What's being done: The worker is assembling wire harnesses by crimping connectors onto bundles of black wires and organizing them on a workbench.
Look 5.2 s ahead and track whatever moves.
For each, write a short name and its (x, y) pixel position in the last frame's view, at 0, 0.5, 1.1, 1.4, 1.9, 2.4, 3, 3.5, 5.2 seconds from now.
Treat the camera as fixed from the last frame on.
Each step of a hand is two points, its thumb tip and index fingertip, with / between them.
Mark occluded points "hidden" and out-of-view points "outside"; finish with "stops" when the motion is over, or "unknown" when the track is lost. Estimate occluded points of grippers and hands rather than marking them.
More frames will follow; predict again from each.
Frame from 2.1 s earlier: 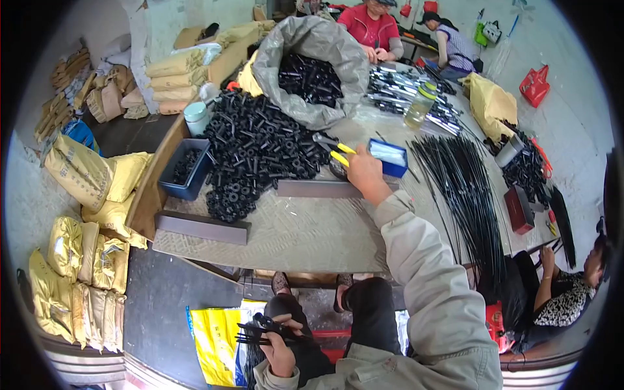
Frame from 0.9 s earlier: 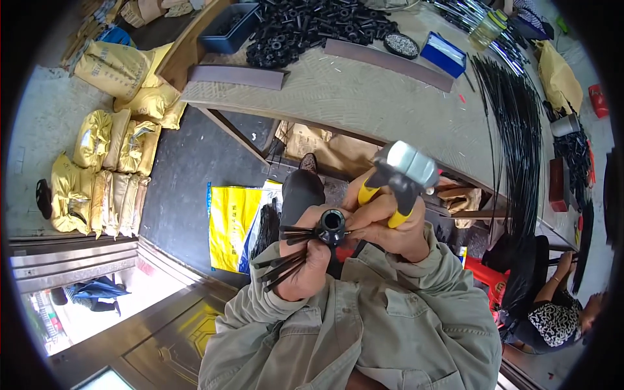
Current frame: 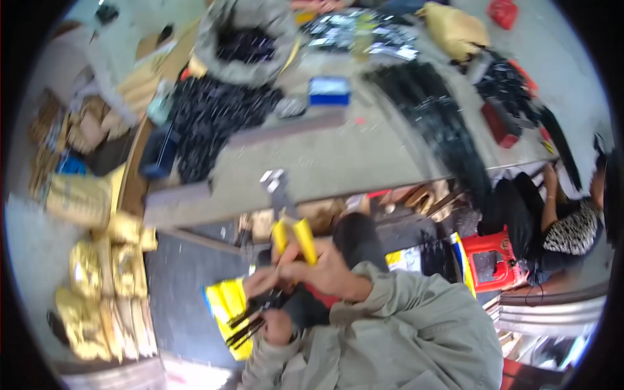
yellow-handled pincers: (286, 216) (289, 291) (300, 264) (302, 264) (304, 269) (298, 279) (310, 272) (299, 267) (303, 157)
black rib bundle with hub and tie wire: (261, 312) (263, 314) (267, 313) (266, 314) (266, 315) (269, 314) (236, 301) (248, 297) (204, 286)
left hand: (257, 306)/(278, 276) (268, 305)/(285, 285) (263, 312)/(283, 284) (268, 314)/(285, 284) (262, 313)/(286, 284) (269, 311)/(289, 286) (244, 304)/(269, 279) (254, 302)/(274, 274) (156, 309)/(163, 287)
right hand: (282, 273)/(282, 271) (295, 297)/(297, 285) (292, 302)/(290, 288) (293, 303)/(292, 287) (296, 300)/(295, 287) (292, 304)/(292, 294) (346, 262)/(333, 257) (335, 247)/(318, 234) (310, 313)/(299, 301)

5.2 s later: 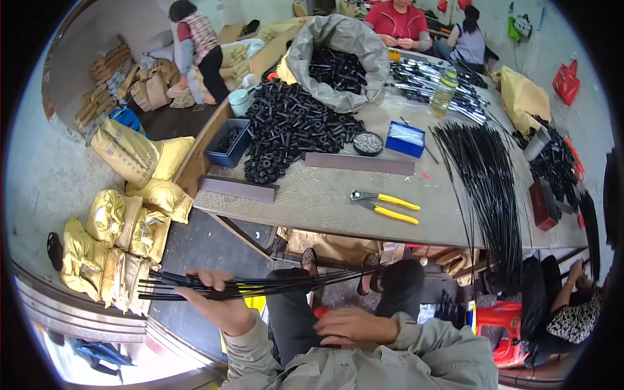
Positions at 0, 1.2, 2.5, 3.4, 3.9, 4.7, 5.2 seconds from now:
black rib bundle with hub and tie wire: (244, 287) (342, 286) (305, 285) (349, 253) (347, 251) (341, 277) (312, 298)
black plastic notched cap: hidden hidden hidden (354, 235) (356, 240) (331, 262) (310, 290)
left hand: (188, 293)/(202, 275) (344, 287)/(337, 279) (321, 290)/(323, 277) (363, 256)/(353, 244) (357, 260)/(347, 244) (325, 271)/(322, 256) (300, 294)/(307, 283)
right hand: (330, 336)/(324, 323) (346, 276)/(345, 262) (285, 163)/(284, 157) (361, 233)/(357, 232) (359, 248)/(356, 236) (339, 280)/(347, 268) (313, 303)/(326, 289)

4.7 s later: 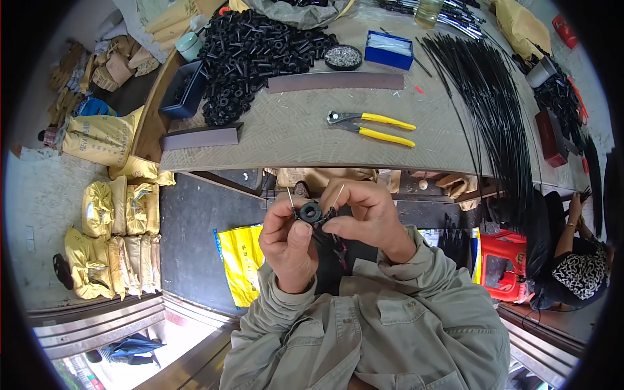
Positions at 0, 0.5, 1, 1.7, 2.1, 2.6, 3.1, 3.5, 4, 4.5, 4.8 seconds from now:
yellow-handled pincers: (371, 126) (371, 126) (371, 126) (371, 126) (371, 126) (371, 126) (371, 126) (371, 126) (379, 127) (323, 252) (316, 259)
black rib bundle with hub and tie wire: (325, 229) (292, 260) (281, 274) (286, 261) (276, 258) (282, 281) (298, 281) (290, 273) (284, 270) stops
black plastic notched cap: (310, 212) (287, 251) (278, 268) (281, 249) (277, 246) (275, 281) (292, 280) (286, 271) (279, 266) stops
left hand: (301, 226)/(297, 204) (274, 260)/(284, 241) (268, 275)/(280, 258) (277, 257)/(280, 243) (281, 254)/(269, 233) (293, 285)/(278, 261) (317, 291)/(307, 266) (314, 297)/(317, 262) (273, 288)/(301, 258) (270, 282)/(300, 251) (276, 279)/(292, 245)
right hand: (323, 234)/(331, 216) (294, 265)/(308, 245) (298, 278)/(306, 256) (295, 254)/(296, 236) (293, 252)/(290, 240) (303, 269)/(294, 257) (312, 270)/(304, 260) (363, 175)/(364, 161) (389, 156)/(393, 157) (376, 197)/(354, 195) (356, 226)/(348, 218)

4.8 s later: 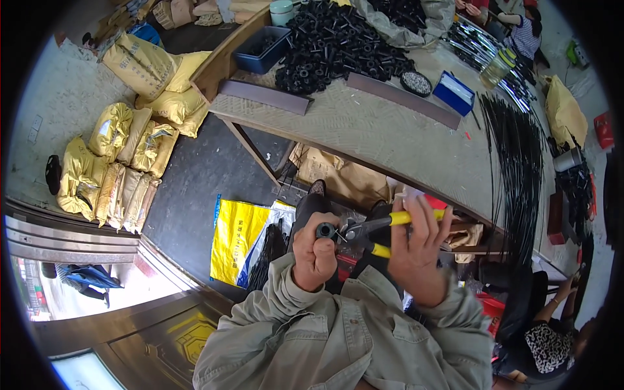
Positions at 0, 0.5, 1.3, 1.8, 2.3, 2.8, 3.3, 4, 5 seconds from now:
yellow-handled pincers: (380, 230) (390, 279) (389, 248) (386, 252) (361, 241) (420, 70) (411, 68) (399, 152) (399, 201)
black rib bundle with hub and tie wire: (329, 236) (340, 271) (351, 252) (348, 244) (332, 210) (333, 213) (326, 206) (343, 206) (330, 247)
black plastic notched cap: (325, 231) (335, 268) (347, 249) (344, 238) (329, 200) (333, 208) (326, 201) (341, 197) (326, 237)
left hand: (324, 242)/(335, 220) (348, 289)/(367, 247) (367, 278)/(372, 233) (341, 249)/(361, 225) (317, 200)/(358, 203) (328, 205)/(351, 205) (317, 197)/(343, 197) (325, 194)/(356, 197) (314, 243)/(343, 223)
right hand: (398, 222)/(397, 212) (418, 289)/(401, 269) (415, 253)/(411, 236) (404, 266)/(399, 253) (390, 262)/(370, 284) (421, 86)/(427, 82) (416, 83)/(419, 79) (367, 195)/(366, 194) (341, 244)/(347, 233)

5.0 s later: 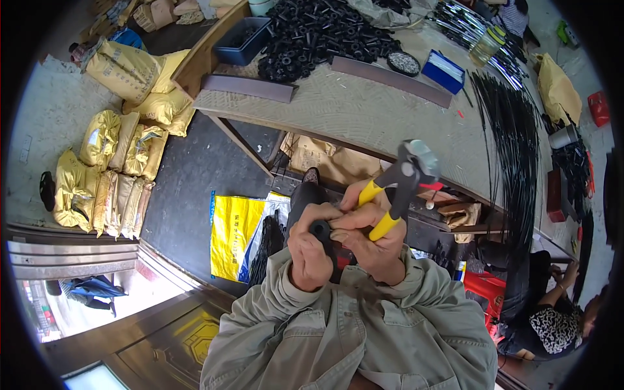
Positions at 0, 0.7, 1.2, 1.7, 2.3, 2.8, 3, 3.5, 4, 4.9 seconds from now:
yellow-handled pincers: (395, 187) (357, 219) (363, 212) (373, 234) (400, 173) (458, 132) (442, 131) stops
black rib bundle with hub and tie wire: (325, 240) (304, 232) (307, 227) (308, 233) (261, 226) (259, 227) (271, 245) hidden hidden hidden
black plastic notched cap: (320, 230) (299, 224) (303, 223) (303, 228) (230, 214) hidden hidden hidden hidden hidden
bunch of loose thin black rods: hidden hidden hidden hidden hidden hidden hidden (497, 149) (508, 145) (523, 65)
left hand: (307, 237)/(337, 213) (281, 232)/(317, 207) (287, 231)/(316, 199) (278, 234)/(332, 218) (210, 227)/(230, 189) (243, 203)/(239, 187) (265, 216)/(253, 210) (305, 218)/(299, 206) (310, 224)/(303, 207) (324, 218)/(318, 206)
right hand: (336, 237)/(341, 224) (386, 214)/(373, 195) (405, 214)/(396, 194) (402, 251)/(384, 237) (410, 193)/(405, 177) (477, 153)/(480, 138) (486, 159)/(496, 147) (490, 145)/(498, 148) (499, 134)/(500, 143) (517, 70)/(513, 79)

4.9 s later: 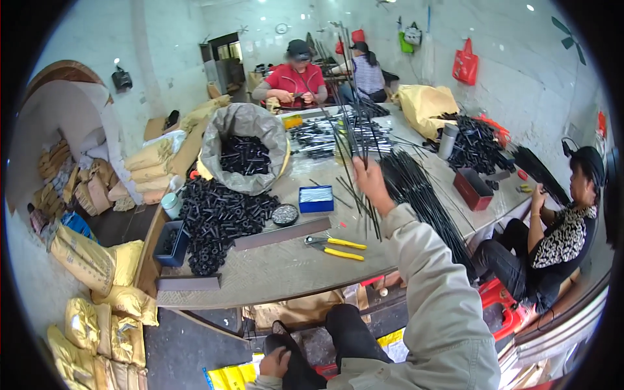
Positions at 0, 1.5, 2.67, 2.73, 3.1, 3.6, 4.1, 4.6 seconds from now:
bunch of loose thin black rods: (359, 146) (257, 244) (284, 252) (286, 250) (281, 251) (261, 255) (267, 253) (250, 287)
left hand: (291, 354)/(284, 348) (265, 238)/(275, 232) (283, 244)/(291, 230) (285, 244)/(291, 229) (290, 245)/(289, 234) (277, 250)/(271, 231) (286, 248)/(280, 231) (255, 271)/(248, 257)
right hand: (356, 156)/(358, 165) (342, 183)/(331, 192) (297, 264)/(302, 268) (297, 265)/(302, 269) (307, 258)/(306, 265) (383, 192)/(385, 196) (312, 280)/(304, 281) (286, 326)/(277, 331)

